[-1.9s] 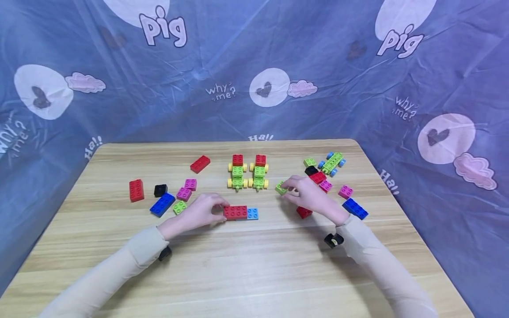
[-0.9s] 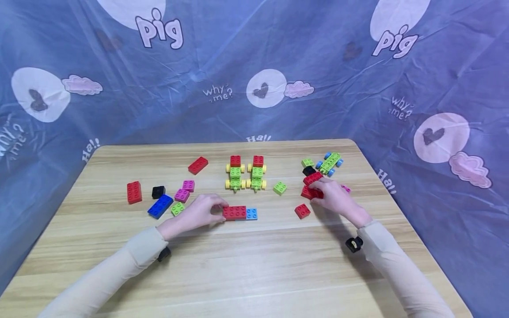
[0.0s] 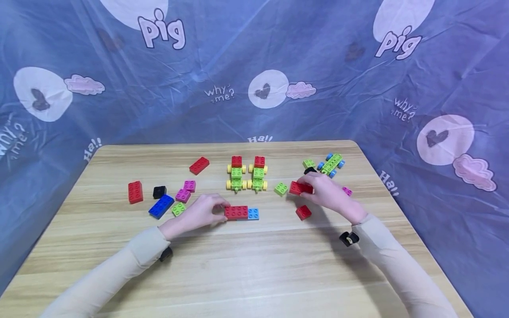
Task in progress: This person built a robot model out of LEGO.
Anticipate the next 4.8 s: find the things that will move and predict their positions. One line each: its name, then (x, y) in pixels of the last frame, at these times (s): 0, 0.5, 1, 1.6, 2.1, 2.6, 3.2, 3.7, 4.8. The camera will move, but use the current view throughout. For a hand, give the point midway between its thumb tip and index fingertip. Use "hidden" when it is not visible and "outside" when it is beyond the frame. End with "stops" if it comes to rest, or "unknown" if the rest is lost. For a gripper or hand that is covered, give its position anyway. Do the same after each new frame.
long red brick: (301, 188) (271, 201) (259, 209) stops
left hand: (232, 215) (232, 214) (232, 214) (232, 214) (233, 215) (233, 215) (241, 215) (242, 214) (235, 216)
right hand: (306, 190) (272, 203) (261, 212) (257, 213) stops

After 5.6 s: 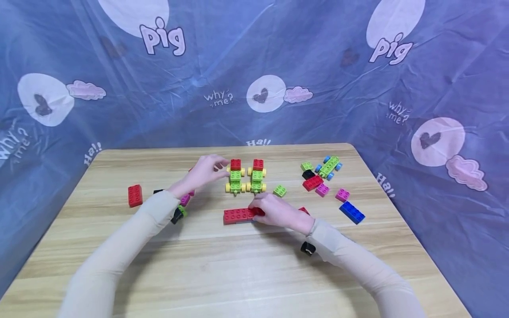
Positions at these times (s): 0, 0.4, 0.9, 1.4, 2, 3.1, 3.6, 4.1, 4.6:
long red brick on light blue plate: (238, 216) (238, 215) (238, 215) (238, 215) (240, 192) (235, 161) stops
long red brick: (257, 213) (257, 213) (257, 212) (257, 212) (260, 189) (252, 158) (252, 159) stops
right hand: (255, 216) (255, 216) (255, 216) (255, 216) (260, 192) (252, 159) (252, 161) (253, 161) (262, 163)

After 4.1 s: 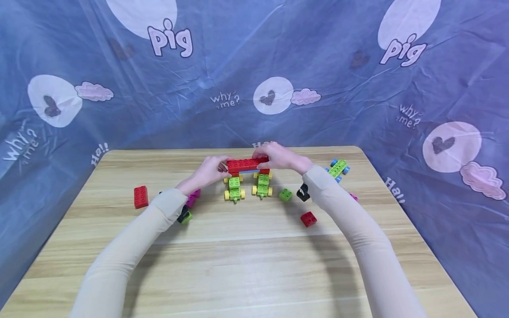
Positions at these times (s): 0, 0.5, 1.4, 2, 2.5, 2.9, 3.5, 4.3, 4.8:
right hand: (259, 164) (269, 166) (270, 169) stops

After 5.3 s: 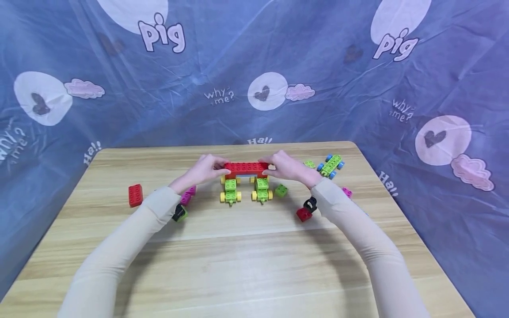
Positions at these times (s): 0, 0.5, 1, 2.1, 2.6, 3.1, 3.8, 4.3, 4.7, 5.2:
left hand: (234, 167) (232, 168) (231, 168) (229, 169) (229, 168) (229, 169) (219, 166) (182, 172) (161, 188) (160, 195)

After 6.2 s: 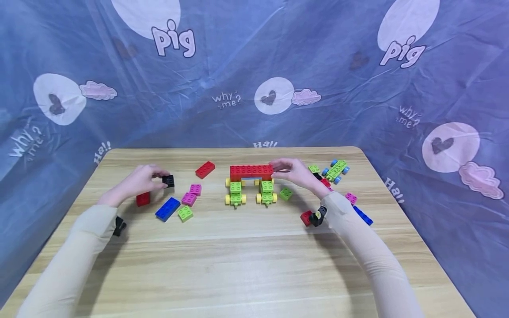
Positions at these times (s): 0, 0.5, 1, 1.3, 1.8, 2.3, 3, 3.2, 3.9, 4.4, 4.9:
small black square brick: (168, 181) (193, 169) (217, 166) (225, 165) (228, 166) stops
left hand: (169, 181) (194, 169) (219, 166) (228, 166) (231, 167) (232, 167) (233, 168) (233, 168) (235, 168) (235, 167) (231, 166)

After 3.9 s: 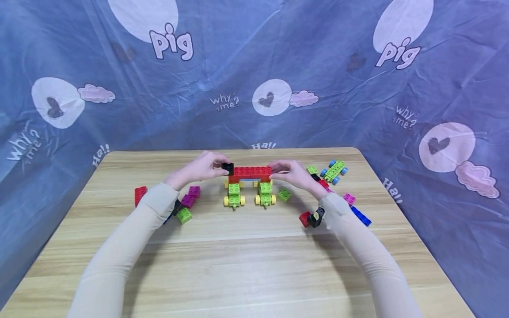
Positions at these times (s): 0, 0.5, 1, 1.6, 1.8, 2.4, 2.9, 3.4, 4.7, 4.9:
small black square brick: (315, 177) (315, 177) (315, 177) (315, 177) (315, 177) (315, 177) (313, 179) (301, 181) (297, 169) (295, 167)
right hand: (274, 172) (274, 172) (275, 172) (275, 172) (282, 167) (318, 166) (321, 175) (308, 178) (303, 169) (301, 168)

